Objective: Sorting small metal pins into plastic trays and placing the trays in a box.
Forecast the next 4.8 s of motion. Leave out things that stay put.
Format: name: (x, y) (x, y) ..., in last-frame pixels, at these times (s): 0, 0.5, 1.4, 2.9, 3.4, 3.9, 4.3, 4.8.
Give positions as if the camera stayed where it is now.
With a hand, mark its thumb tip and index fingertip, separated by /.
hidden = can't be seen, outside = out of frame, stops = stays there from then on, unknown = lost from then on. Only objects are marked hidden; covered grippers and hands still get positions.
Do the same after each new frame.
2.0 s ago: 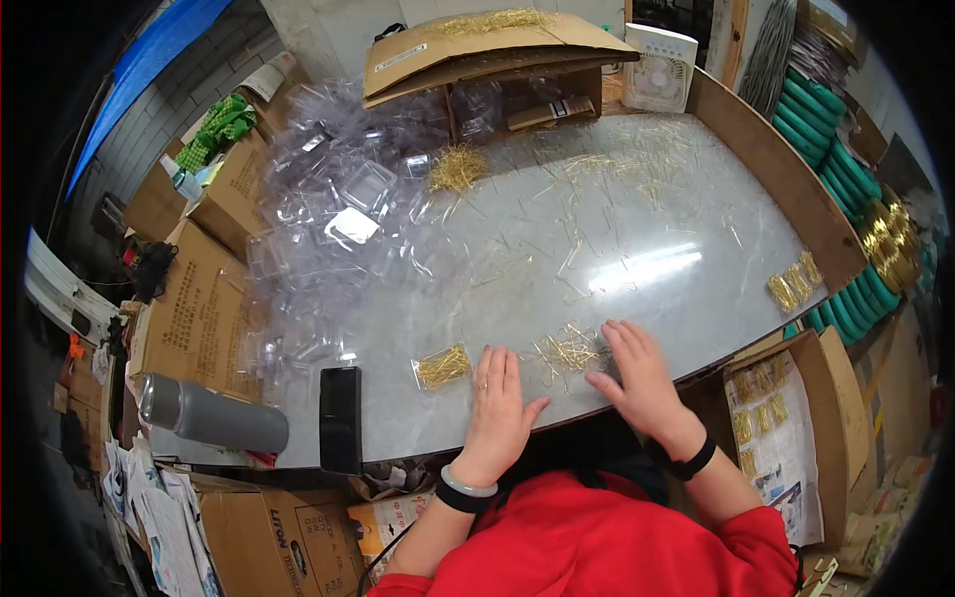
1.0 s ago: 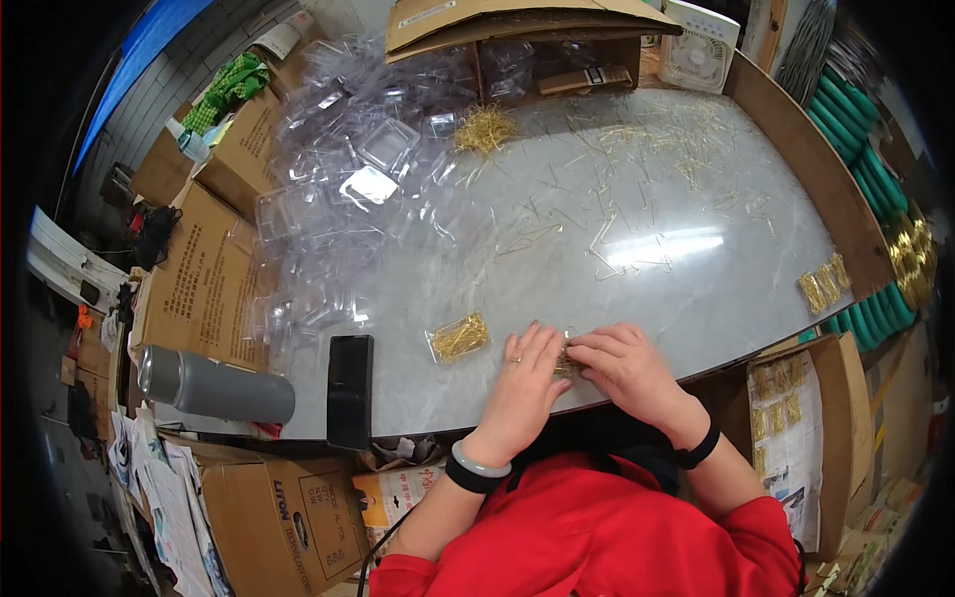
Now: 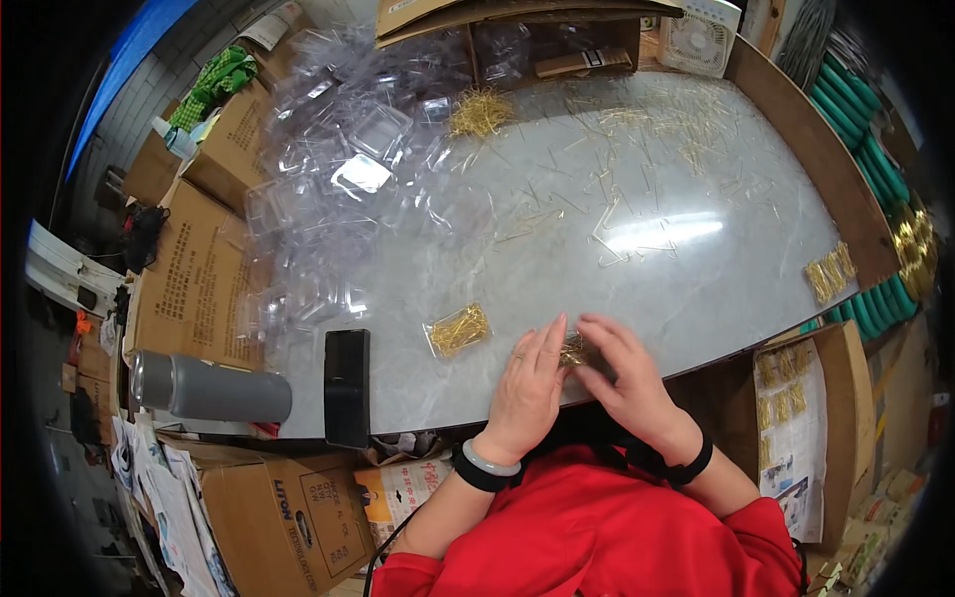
small pile of loose gold pins: (575, 352) (551, 357) (546, 353) (559, 359) (555, 362) (557, 356) stops
clear plastic tray of gold pins: (457, 330) (457, 330) (457, 330) (457, 330) (457, 330) (457, 330) (457, 330) (459, 355)
left hand: (560, 370)/(560, 315) (552, 381)/(536, 310) (547, 385)/(538, 337) (548, 382)/(549, 330) (531, 411)/(509, 397) (519, 373)/(509, 364) (425, 350)/(414, 344) (429, 372)/(434, 377)
right hand: (587, 376)/(581, 329) (576, 376)/(560, 316) (574, 377)/(562, 352) (584, 384)/(575, 353) (585, 378)/(574, 347) stops

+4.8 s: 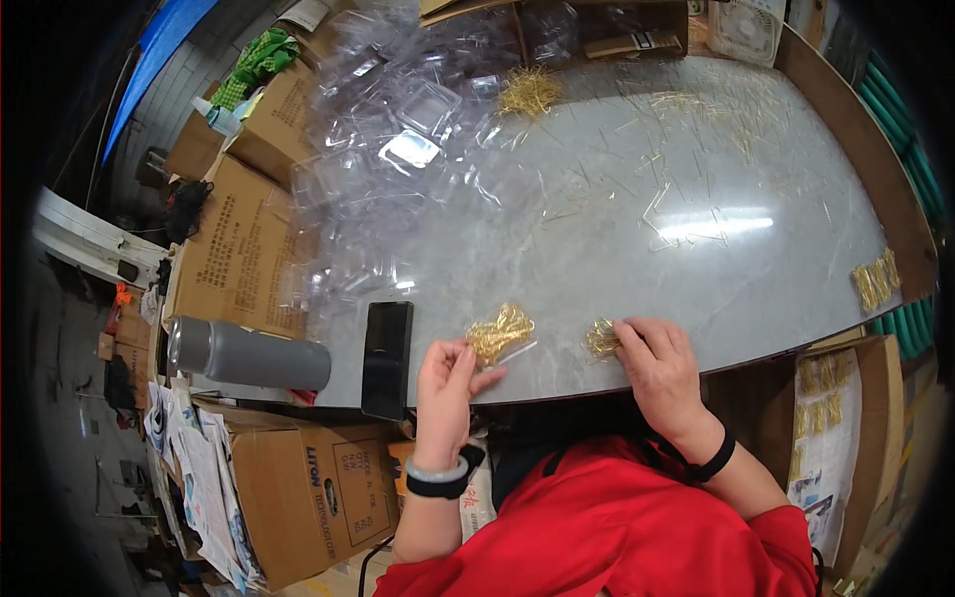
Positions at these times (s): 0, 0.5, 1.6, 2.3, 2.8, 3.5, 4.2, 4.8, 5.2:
small pile of loose gold pins: (601, 339) (591, 356) hidden hidden hidden hidden hidden hidden hidden
clear plastic tray of gold pins: (500, 333) (592, 425) (568, 362) (572, 370) (590, 352) (589, 357) (586, 361) stops
left hand: (469, 348)/(474, 353) (558, 427)/(558, 432) (572, 375)/(549, 334) (589, 396)/(555, 335) (590, 372)/(573, 323) (583, 377)/(572, 339) (583, 382)/(577, 343) stops
right hand: (629, 354)/(621, 326) (625, 376)/(611, 349) (592, 356)/(588, 342) (588, 378)/(576, 347) (608, 366)/(612, 316) (621, 335)/(615, 308) (602, 378)/(606, 329) (601, 353)/(606, 316) (603, 372)/(601, 338)

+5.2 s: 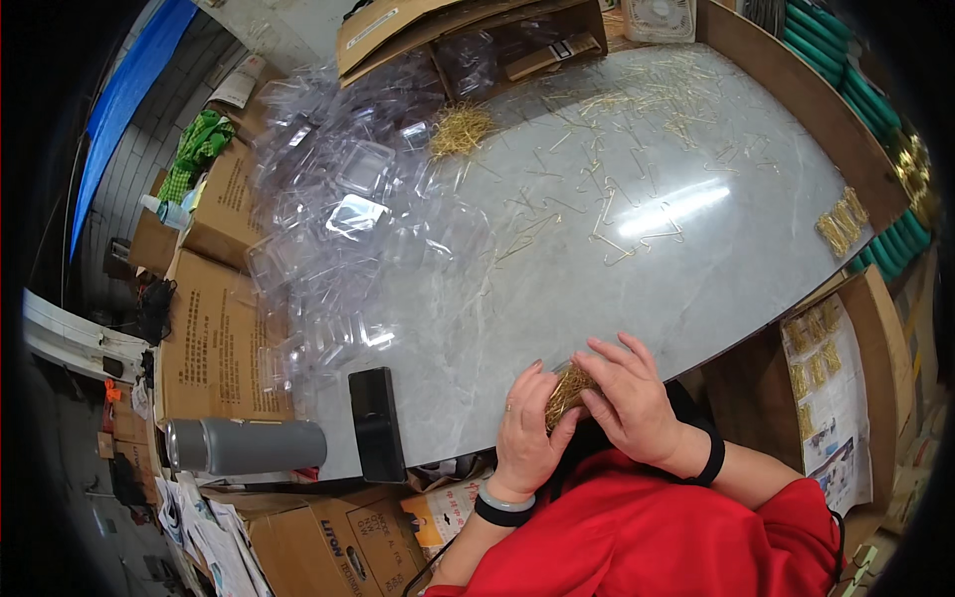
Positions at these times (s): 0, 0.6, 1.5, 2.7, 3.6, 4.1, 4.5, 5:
clear plastic tray of gold pins: (567, 391) (568, 389) (597, 360) (603, 360) (598, 366) (601, 369) (596, 366) (586, 369)
left hand: (574, 407)/(557, 378) (574, 406)/(559, 373) (603, 383)/(572, 339) (600, 386)/(583, 349) (588, 384)/(583, 348) (601, 387)/(589, 350) (591, 384)/(583, 350) (584, 380)/(569, 340)
right hand: (587, 393)/(578, 362) (584, 375)/(563, 336) (636, 376)/(635, 353) (617, 328)/(620, 321) (611, 358)/(604, 334) (619, 355)/(613, 339) (603, 391)/(603, 345) (600, 388)/(598, 343)

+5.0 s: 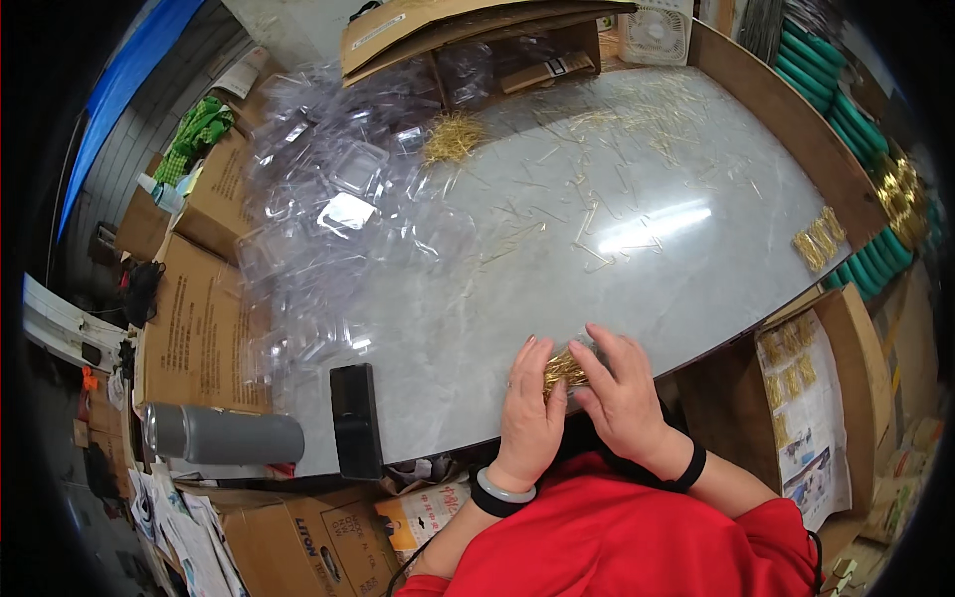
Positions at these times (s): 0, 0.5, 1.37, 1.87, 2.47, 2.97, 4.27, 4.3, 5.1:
clear plastic tray of gold pins: (564, 370) (558, 369) (573, 346) (588, 345) (586, 348) (582, 351) (587, 330) (586, 329) (586, 339)
left hand: (561, 381)/(547, 342) (480, 394)/(511, 336) (561, 367)/(543, 324) (565, 371)/(552, 324) (575, 372)/(557, 329) (574, 374)/(557, 326) (571, 372)/(542, 326) (572, 371)/(542, 325) (579, 359)/(559, 315)
right hand: (577, 389)/(576, 344) (545, 404)/(549, 348) (576, 376)/(580, 311) (599, 369)/(601, 305) (594, 360)/(594, 308) (582, 368)/(598, 308) (580, 360)/(583, 310) (580, 363)/(584, 310) (600, 339)/(590, 304)

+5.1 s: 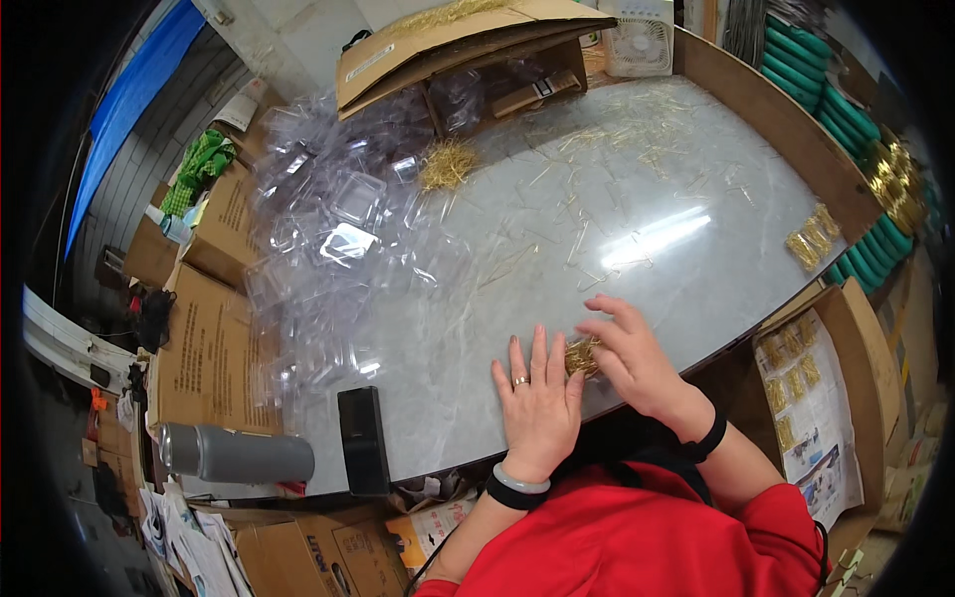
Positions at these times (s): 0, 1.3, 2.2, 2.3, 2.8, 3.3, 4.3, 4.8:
clear plastic tray of gold pins: (582, 357) (582, 364) (617, 341) (668, 309) (773, 264) (773, 269) (769, 272) (831, 391)
clear plastic tray of gold pins: (803, 249) (803, 249) (803, 249) (803, 249) (803, 249) (803, 249) (795, 258) (854, 372)
left hand: (575, 376)/(554, 335) (579, 389)/(547, 344) (570, 397)/(542, 351) (566, 400)/(537, 352) (570, 394)/(537, 350) (559, 395)/(530, 353) (553, 394)/(529, 355) (535, 388)/(515, 351)
right hand: (594, 356)/(583, 323) (586, 398)/(585, 343) (606, 368)/(628, 316) (650, 335)/(680, 292) (754, 257)/(795, 251) (817, 290)/(808, 293) (794, 279)/(791, 289) (841, 404)/(836, 413)

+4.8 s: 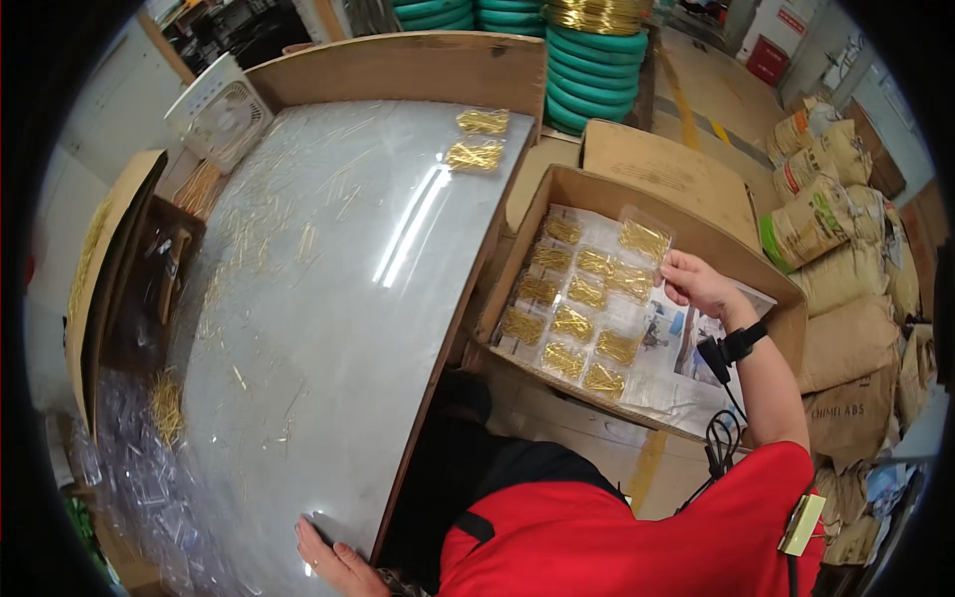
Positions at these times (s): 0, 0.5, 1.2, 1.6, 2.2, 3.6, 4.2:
clear plastic tray of gold pins: (628, 279) (631, 314) stops
clear plastic tray of gold pins: (643, 237) (643, 285) (635, 285) stops
left hand: (336, 541)/(305, 522) (334, 541)/(302, 523) (337, 540)/(305, 524) (340, 538)/(309, 522) (347, 537)/(313, 519) (351, 538)/(313, 523) (354, 535)/(316, 519)
right hand: (658, 269)/(660, 279) (654, 305)/(655, 315) (673, 277)/(678, 272) (671, 269)/(676, 266) (610, 234)/(612, 235) (456, 166)/(450, 160) (513, 145)/(513, 153)

